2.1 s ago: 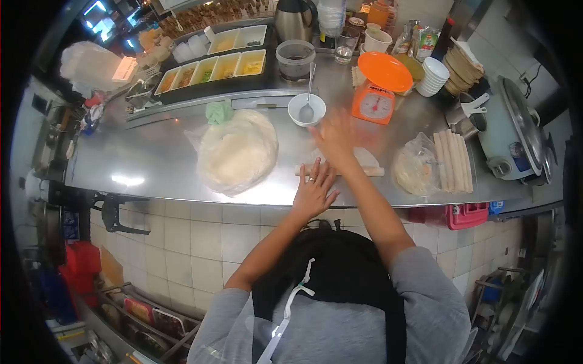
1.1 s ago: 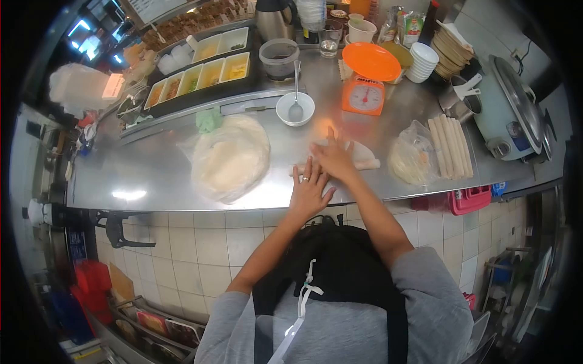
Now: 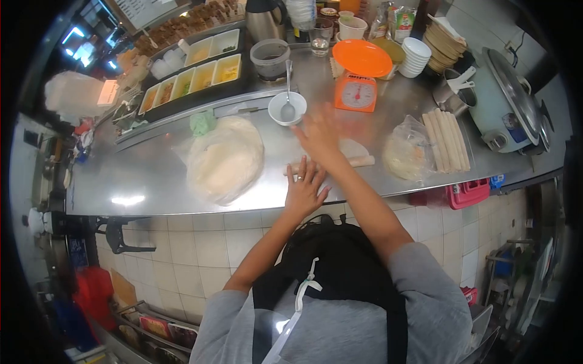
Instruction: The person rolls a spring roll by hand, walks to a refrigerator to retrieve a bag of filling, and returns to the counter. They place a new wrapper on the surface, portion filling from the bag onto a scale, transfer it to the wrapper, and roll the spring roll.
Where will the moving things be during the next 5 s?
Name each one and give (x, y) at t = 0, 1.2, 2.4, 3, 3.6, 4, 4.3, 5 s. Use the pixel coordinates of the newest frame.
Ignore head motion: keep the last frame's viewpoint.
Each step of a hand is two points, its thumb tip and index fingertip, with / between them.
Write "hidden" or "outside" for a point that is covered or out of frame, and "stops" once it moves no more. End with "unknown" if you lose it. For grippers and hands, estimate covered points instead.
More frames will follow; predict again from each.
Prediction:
spring roll: (330, 166) (331, 167) (330, 153) (328, 145) (328, 135) (337, 181) (307, 151) (272, 179)
left hand: (328, 187)/(322, 166) (341, 172)/(349, 161) (317, 156)/(320, 149) (310, 153)/(313, 144) (322, 144)/(320, 130) (318, 188)/(325, 183) (325, 171)/(328, 156) (292, 159)/(291, 163)
right hand: (293, 128)/(304, 117) (376, 163)/(366, 151) (341, 161)/(325, 142) (342, 151)/(324, 131) (337, 140)/(327, 120) (360, 159)/(328, 153) (311, 156)/(296, 110) (279, 154)/(271, 144)

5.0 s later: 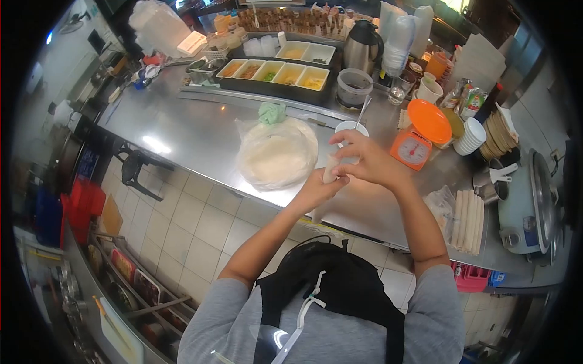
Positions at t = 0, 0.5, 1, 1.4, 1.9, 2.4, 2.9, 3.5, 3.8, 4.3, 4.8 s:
spring roll: (323, 187) (311, 189) (329, 182) (345, 191) (365, 171) (372, 182) (372, 188) (368, 196) (360, 204) (345, 205) (358, 193)
left hand: (346, 178)/(343, 182) (331, 176)/(328, 181) (351, 175)/(345, 176) (367, 199)/(365, 201) (378, 169)/(375, 167) (383, 182)/(384, 180) (394, 196)/(393, 190) (386, 208)/(386, 197) (368, 220)/(370, 207) (362, 220)/(361, 208) (346, 247)/(362, 219)
right hand: (341, 169)/(338, 158) (345, 150)/(350, 145) (342, 157)/(343, 157) (370, 172)/(367, 168) (389, 171)/(395, 166) (383, 183)/(382, 171) (388, 185)/(391, 178) (380, 195)/(379, 185) (379, 199)/(378, 188) (372, 202)/(366, 190) (370, 157)/(352, 157)

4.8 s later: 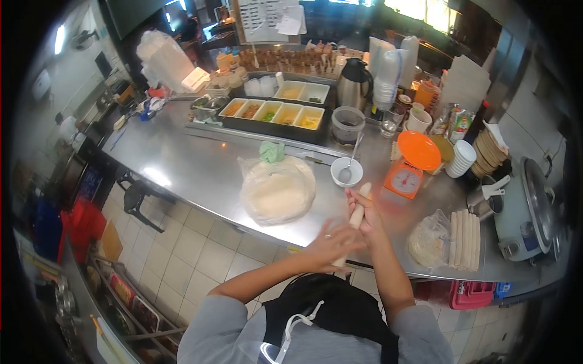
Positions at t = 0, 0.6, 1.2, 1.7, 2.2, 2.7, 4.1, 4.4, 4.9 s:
spring roll: (353, 224) (346, 206) (344, 212) (311, 216) (328, 204) (333, 207) (346, 208) (351, 210) (358, 213)
left hand: (344, 274)/(357, 247) (361, 207)/(360, 202) (363, 211)/(359, 212) (331, 204)/(326, 210) (343, 201)/(338, 205) (352, 211)/(347, 212) (362, 212)/(361, 205) (368, 222)/(368, 214) (375, 212)/(372, 208)
right hand: (363, 190)/(347, 191) (363, 196)/(377, 156) (356, 206)/(358, 198) (344, 187)/(348, 183) (336, 191)/(338, 188) (344, 196)/(347, 198) (355, 209)/(354, 201) (360, 215)/(361, 209) (369, 213)/(372, 199)

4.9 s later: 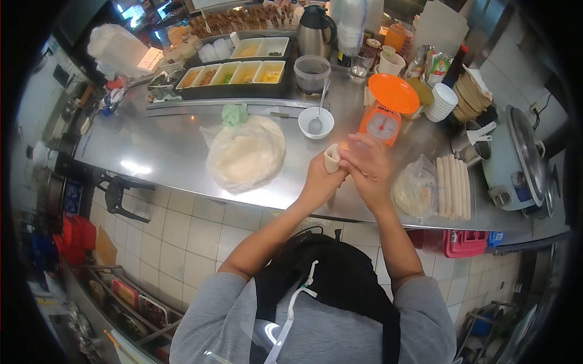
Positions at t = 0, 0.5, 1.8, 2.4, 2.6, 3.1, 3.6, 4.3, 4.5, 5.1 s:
spring roll: (330, 165) (331, 188) (415, 188) (464, 194) (464, 194) (462, 184) hidden hidden hidden hidden
left hand: (349, 162)/(346, 158) (352, 192)/(350, 188) (421, 173)/(416, 152) (295, 195)/(292, 177) (282, 193)/(279, 178) (275, 192)/(275, 183) (250, 204)/(249, 197) (249, 171)/(249, 165) (250, 174)/(248, 170) (247, 168)/(245, 162)
right hand: (342, 165)/(343, 148) (347, 181)/(347, 170) (416, 198)/(417, 181) (458, 189)/(464, 177) (460, 190)/(467, 175) (461, 165)/(465, 158) (484, 131)/(479, 126) (320, 202)/(314, 199) (336, 191)/(331, 186) (364, 215)/(360, 211)

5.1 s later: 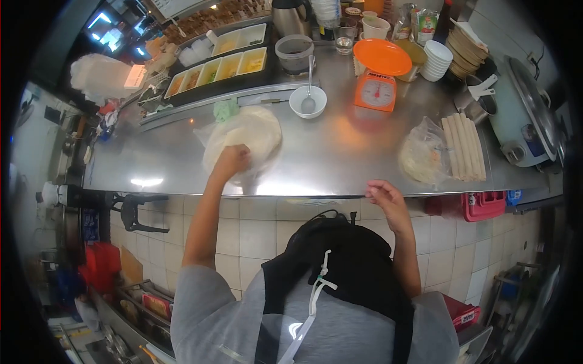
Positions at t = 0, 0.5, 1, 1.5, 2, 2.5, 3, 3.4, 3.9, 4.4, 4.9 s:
round spring roll wrapper: (239, 157) (236, 159) (220, 153) (353, 158) (349, 161) (349, 159) (346, 165) (347, 163) (347, 162) (349, 153) (349, 153)
left hand: (246, 161)/(243, 155) (237, 148)/(238, 150) (205, 123)/(212, 118) (312, 160)/(309, 150) (316, 177)/(317, 172) (328, 179)/(328, 170) (344, 178)/(334, 155) (342, 173)/(336, 149) (347, 172)/(343, 149) (391, 153)/(387, 139) (411, 169)/(407, 153)
right hand: (371, 190)/(367, 186) (388, 191)/(383, 185) (347, 193)/(348, 165) (360, 140)/(359, 129) (393, 184)/(384, 176) (373, 174)/(370, 161) (372, 134)/(374, 129) (380, 133)/(383, 126) (371, 135)/(373, 121) (436, 162)/(442, 152) (430, 163)/(435, 153)

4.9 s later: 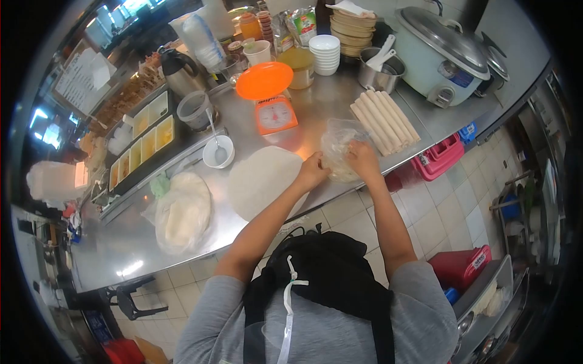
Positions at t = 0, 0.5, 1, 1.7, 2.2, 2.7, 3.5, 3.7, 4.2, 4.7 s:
clear plastic bag of filling: (344, 152) (345, 152) (343, 151) (389, 177) (365, 167) (219, 218) (475, 193) (493, 191) (525, 176) (541, 164)
left hand: (332, 170)/(324, 156) (233, 238)/(229, 231) (241, 236)/(236, 224) (363, 196)/(363, 185) (354, 167)/(363, 163) (196, 238)/(201, 213) (471, 189)/(473, 182) (491, 187)/(493, 184) (526, 166)/(525, 173) (539, 165)/(541, 166)
right hand: (350, 155)/(351, 143) (387, 161)/(388, 155) (346, 154)/(344, 142) (392, 187)/(395, 171) (384, 183)/(379, 163) (265, 76)/(255, 72) (492, 222)/(492, 218) (502, 246)/(503, 244) (519, 236)/(518, 237) (539, 172)/(537, 172)

